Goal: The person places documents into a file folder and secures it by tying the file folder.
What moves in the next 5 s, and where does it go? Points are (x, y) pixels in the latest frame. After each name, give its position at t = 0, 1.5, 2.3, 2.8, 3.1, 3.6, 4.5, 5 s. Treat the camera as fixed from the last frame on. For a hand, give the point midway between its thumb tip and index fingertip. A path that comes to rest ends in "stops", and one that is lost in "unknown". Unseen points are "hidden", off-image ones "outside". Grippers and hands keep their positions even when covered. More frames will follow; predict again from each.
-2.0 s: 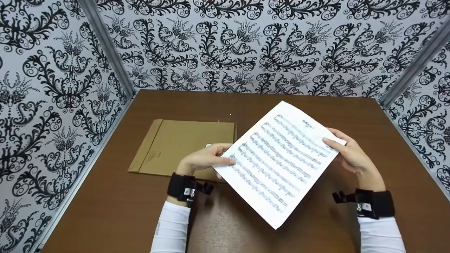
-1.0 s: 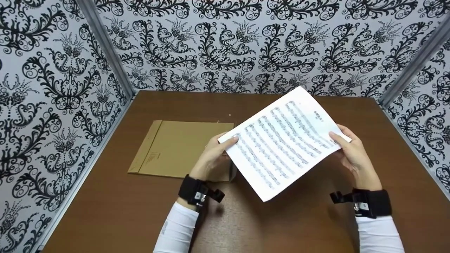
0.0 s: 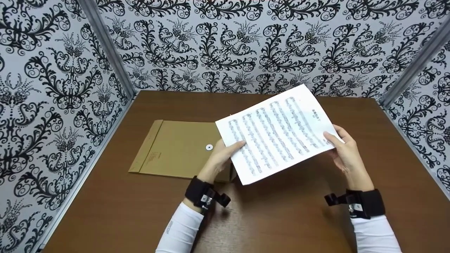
white sheet music pages: (277, 134) (266, 148) (271, 154) (271, 153) (273, 152) (274, 151) (281, 150) (282, 149)
left hand: (247, 142) (234, 144) (238, 148) (232, 147) (227, 147) (226, 149) (236, 154) (238, 155)
right hand: (327, 130) (312, 142) (302, 150) (300, 150) (301, 149) (303, 147) (310, 142) (310, 141)

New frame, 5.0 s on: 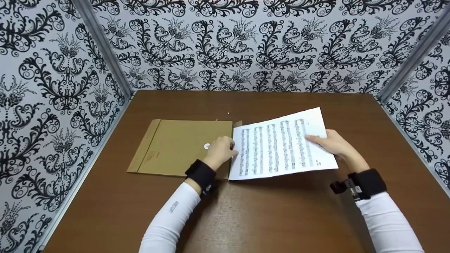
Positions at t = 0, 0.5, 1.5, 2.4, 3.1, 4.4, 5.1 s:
white sheet music pages: (280, 146) (278, 145) (276, 143) (275, 142) (274, 144) (273, 144) (261, 142)
left hand: (236, 153) (234, 151) (231, 148) (230, 147) (227, 142) stops
right hand: (307, 138) (304, 137) (303, 137) (304, 136) (303, 139) (299, 140) (288, 140)

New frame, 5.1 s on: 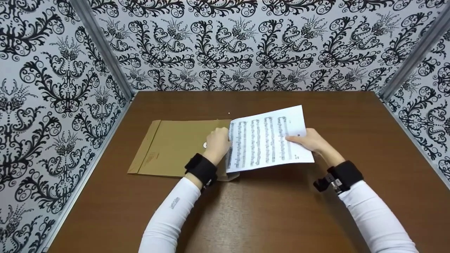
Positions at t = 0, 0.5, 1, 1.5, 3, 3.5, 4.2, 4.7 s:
white sheet music pages: (262, 142) (251, 144) (243, 145) (239, 146) (239, 147) (237, 147) stops
right hand: (289, 139) (275, 142) (263, 144) (254, 144) (259, 145) (248, 144) (239, 143) (241, 146)

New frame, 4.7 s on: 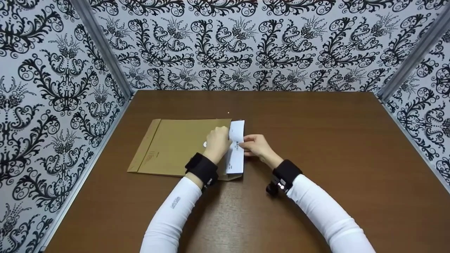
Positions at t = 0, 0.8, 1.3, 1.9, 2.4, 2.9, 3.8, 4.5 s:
right hand: (240, 145) (232, 146) (230, 145) (230, 145) (230, 146) (232, 146) (227, 144) (227, 155)

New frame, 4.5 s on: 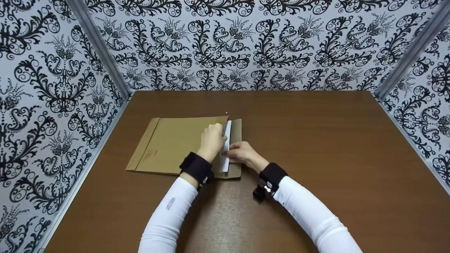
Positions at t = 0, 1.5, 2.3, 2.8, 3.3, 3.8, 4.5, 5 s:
brown string-tie file folder: (181, 145) (181, 145) (182, 145) (185, 146) (193, 147) stops
left hand: (225, 137) (225, 142) (227, 147) (222, 153) (216, 157) stops
right hand: (225, 155) (232, 147) (237, 151) (241, 150) (248, 149) (247, 146) (237, 159) (235, 165)

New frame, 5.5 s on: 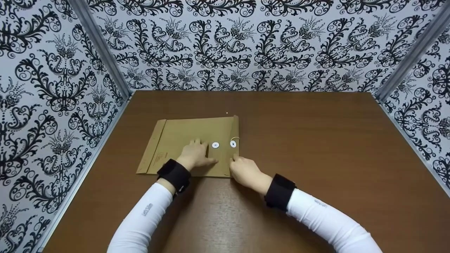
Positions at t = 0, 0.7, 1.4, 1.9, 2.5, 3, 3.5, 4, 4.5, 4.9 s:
brown string-tie file folder: (193, 147) (192, 146) (192, 147) (191, 147) (189, 148) (189, 149) (193, 152) (205, 162) (220, 171) (230, 174)
left hand: (213, 154) (230, 141) (228, 145) (227, 146) (226, 147) (226, 147) (229, 147) (233, 146) (236, 146) (238, 148)
right hand: (234, 166) (235, 168) (235, 169) (233, 169) (232, 171) (231, 168) (237, 168) (252, 165) (262, 157) (264, 146)

